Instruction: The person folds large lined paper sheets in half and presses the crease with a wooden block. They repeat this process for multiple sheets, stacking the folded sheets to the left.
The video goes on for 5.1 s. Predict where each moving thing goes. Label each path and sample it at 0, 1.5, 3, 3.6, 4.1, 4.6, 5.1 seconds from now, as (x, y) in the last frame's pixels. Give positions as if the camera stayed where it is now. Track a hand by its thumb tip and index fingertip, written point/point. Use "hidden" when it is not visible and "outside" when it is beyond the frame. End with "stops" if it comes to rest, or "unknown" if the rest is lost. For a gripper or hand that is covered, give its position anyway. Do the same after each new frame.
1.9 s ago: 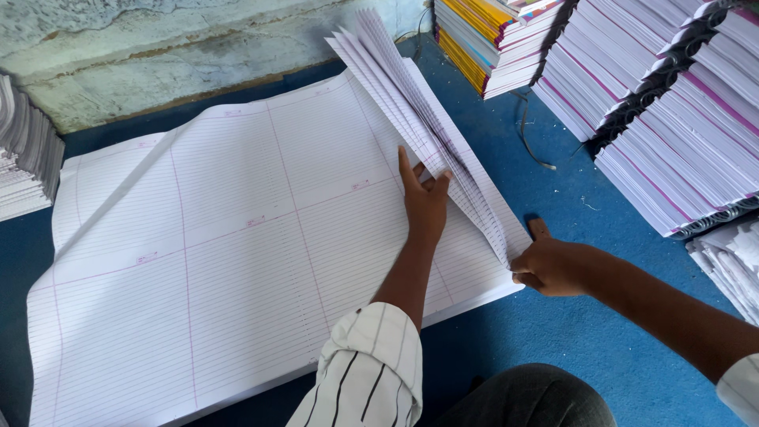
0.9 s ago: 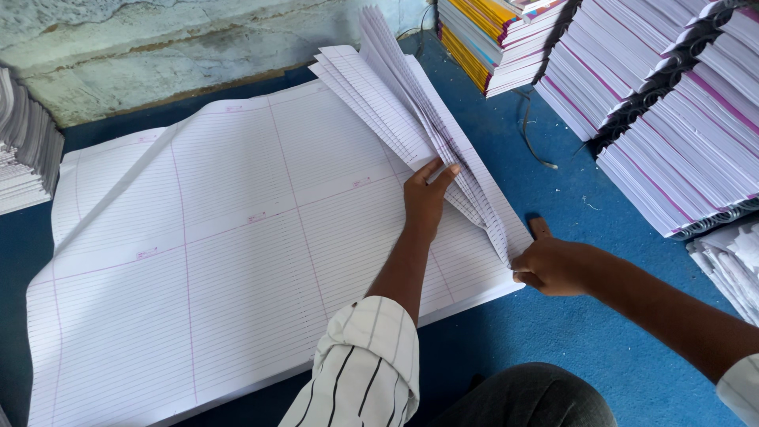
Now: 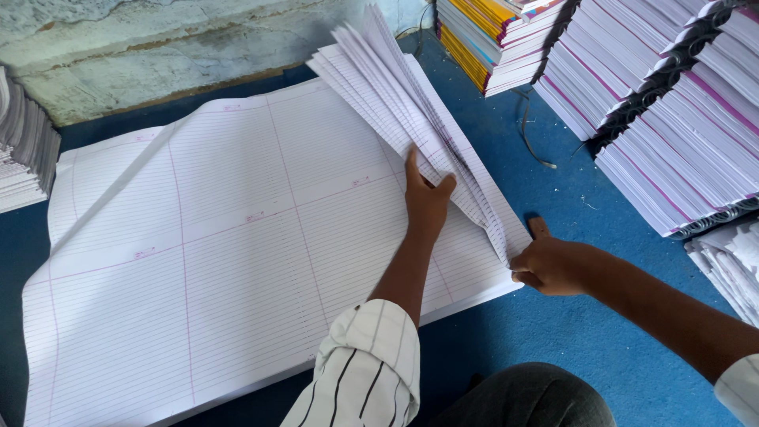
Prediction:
left hand: (450, 177)/(420, 149) (434, 166)/(441, 173) (485, 226)/(493, 232) (433, 281)/(464, 286) (310, 325)/(327, 316) (166, 362)/(183, 347) (29, 406)/(54, 391)
right hand: (518, 284)/(519, 283) (466, 199)/(480, 192) (500, 205)/(506, 195) (509, 192)/(507, 179) (507, 206)/(512, 198) (510, 207)/(517, 200) (510, 208)/(516, 205)

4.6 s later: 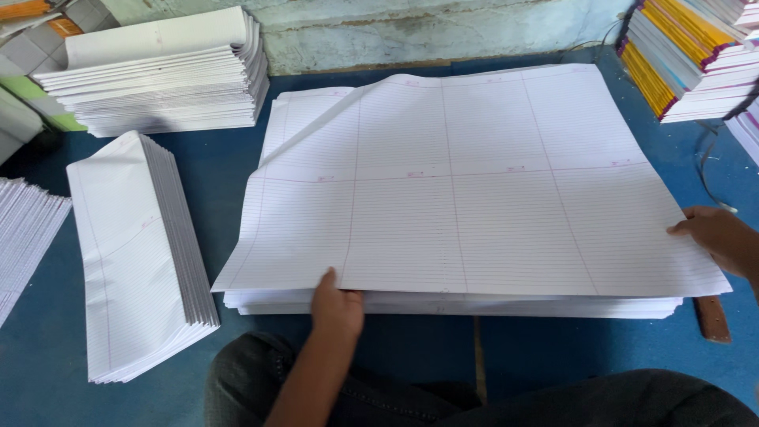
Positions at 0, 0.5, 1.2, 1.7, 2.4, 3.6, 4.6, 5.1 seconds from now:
bunch of large lined paper sheets: (452, 177) (452, 176) (455, 175) (453, 174) (452, 174) (528, 170) (488, 173) (484, 169)
left hand: (329, 269)/(337, 264) (231, 270)/(243, 268) (242, 227)/(243, 234) (247, 216)/(253, 225) (248, 213)/(245, 219) (326, 209)/(322, 213) (351, 212)/(328, 192) (376, 199)/(367, 202)
right hand: (672, 231)/(680, 227) (671, 233)/(677, 232) (670, 194)/(671, 206) (659, 189)/(655, 187) (674, 199)/(677, 210) (685, 164)/(696, 170) (521, 176)/(529, 179) (446, 190)/(455, 195)

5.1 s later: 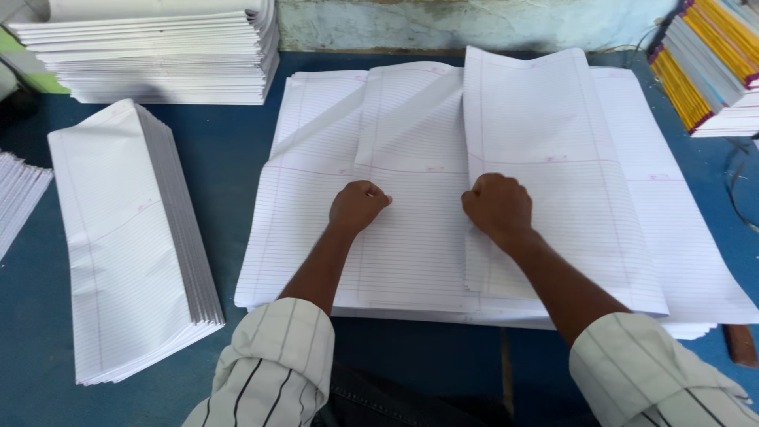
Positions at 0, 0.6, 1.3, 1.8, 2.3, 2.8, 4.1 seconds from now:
bunch of large lined paper sheets: (510, 176) (488, 177) (468, 174) (467, 180) (457, 184) stops
left hand: (389, 199)/(379, 201) (399, 184)/(386, 202) (377, 192)/(367, 193) (369, 192)/(363, 196) (357, 198)/(349, 196) (358, 198)/(343, 201) (361, 193)/(362, 185)
right hand: (467, 196)/(476, 201) (393, 209)/(399, 217) (469, 191)/(472, 184) (555, 195)/(567, 180) (544, 200)/(554, 183) (549, 194)/(554, 187) (528, 201)/(546, 165)

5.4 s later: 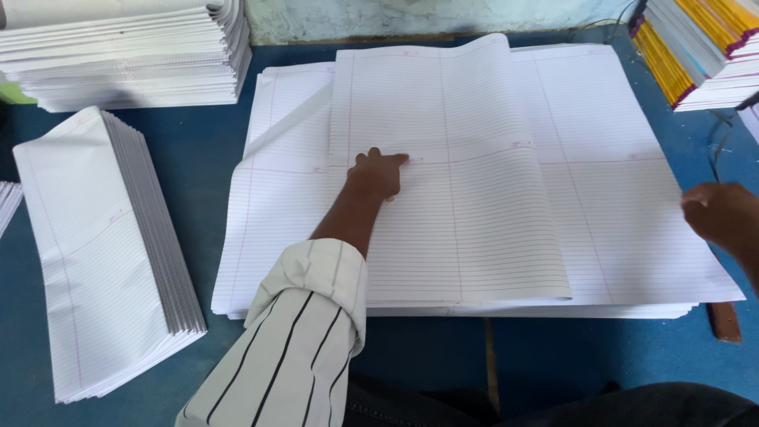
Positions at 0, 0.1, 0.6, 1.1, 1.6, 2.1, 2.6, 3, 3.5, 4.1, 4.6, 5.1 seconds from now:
brown wooden block: (721, 316) (721, 316) (721, 316) (731, 291) (714, 185) (594, 156) (546, 183) (555, 198) (546, 169) (529, 118) (520, 89) (518, 70)
left hand: (388, 196)/(403, 155) (387, 197)/(404, 158) (423, 216)/(400, 163) (424, 216)/(401, 161) (423, 216)/(400, 160) (425, 214)/(402, 160) (429, 214)/(446, 160) (426, 213)/(448, 167) (425, 214)/(446, 159) (426, 218)/(447, 161) stops
right hand: (672, 205)/(684, 200) (691, 218)/(702, 215) (715, 269)/(726, 271) (718, 276)/(726, 279) (700, 191)/(707, 186) (591, 165)/(585, 143) (543, 194)/(528, 167) (551, 208)/(537, 187) (544, 179)/(532, 159) (530, 131)/(525, 111) (520, 104)/(517, 84) (515, 84)/(518, 64)

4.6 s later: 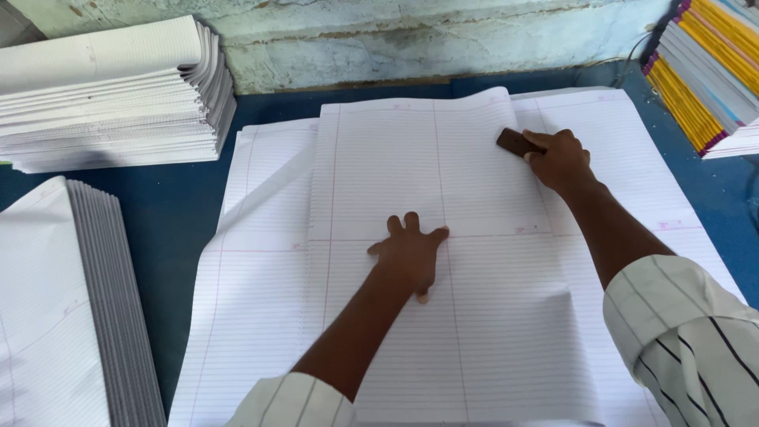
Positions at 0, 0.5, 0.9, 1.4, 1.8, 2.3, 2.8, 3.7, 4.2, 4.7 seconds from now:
brown wooden block: (528, 149) (525, 125) (523, 116) (526, 131) (534, 160) (549, 202) (572, 247) (597, 308) (614, 353) (631, 390)
left hand: (421, 300)/(445, 232) (419, 306)/(443, 235) (417, 307)/(442, 234) (419, 304)/(443, 232) (420, 303)/(440, 233) (411, 291)/(422, 248) (432, 298)/(427, 255) (442, 317)/(424, 278) (437, 309)/(424, 283) (440, 309)/(424, 282)
right hand: (528, 157)/(524, 135) (520, 131)/(524, 109) (516, 121)/(524, 100) (523, 139)/(528, 116) (531, 166)/(531, 141) (543, 211)/(538, 186) (566, 255)/(555, 228) (593, 311)/(574, 283) (614, 355)/(585, 324) (632, 394)/(595, 366)

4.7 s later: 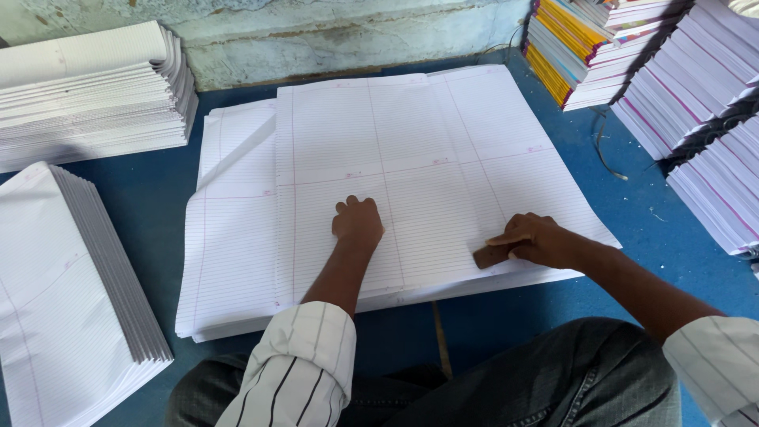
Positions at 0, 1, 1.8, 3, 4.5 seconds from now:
bunch of large lined paper sheets: (375, 176) (377, 176) (376, 175) (403, 174) (395, 170)
brown wooden block: (505, 249) (537, 199) stops
left hand: (380, 231)/(367, 214) (381, 232)/(365, 214) (370, 223)/(354, 211) (308, 213)/(304, 205) (361, 201)/(358, 216)
right hand: (511, 257)/(488, 246) (533, 194)/(537, 173) (491, 192)/(496, 179) (481, 174)/(485, 175) (373, 214)/(382, 207)

